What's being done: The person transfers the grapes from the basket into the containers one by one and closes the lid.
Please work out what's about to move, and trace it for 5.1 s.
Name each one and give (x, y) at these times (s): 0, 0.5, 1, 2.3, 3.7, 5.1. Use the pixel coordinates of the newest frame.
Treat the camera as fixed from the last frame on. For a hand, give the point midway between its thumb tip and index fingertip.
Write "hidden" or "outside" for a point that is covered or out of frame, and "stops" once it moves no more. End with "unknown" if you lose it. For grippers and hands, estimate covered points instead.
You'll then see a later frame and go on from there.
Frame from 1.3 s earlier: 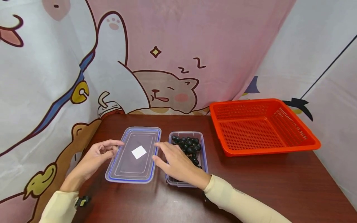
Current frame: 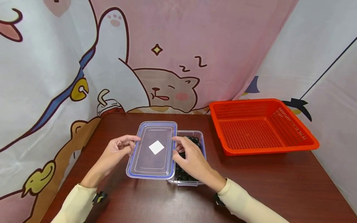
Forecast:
clear plastic lid with blue rim: (153, 150) (162, 150) (168, 148) (181, 143) (188, 127) (187, 149)
left hand: (141, 144) (149, 144) (154, 142) (166, 135) (170, 133) (178, 145)
right hand: (176, 147) (185, 147) (191, 145) (206, 139) (213, 134) (204, 144)

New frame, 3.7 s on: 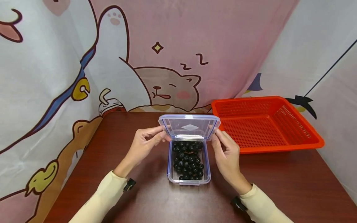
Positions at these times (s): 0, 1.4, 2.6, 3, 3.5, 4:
clear plastic lid with blue rim: (189, 126) (188, 148) (188, 155) stops
left hand: (171, 132) (179, 144) (180, 149) stops
right hand: (214, 134) (206, 143) (204, 147) stops

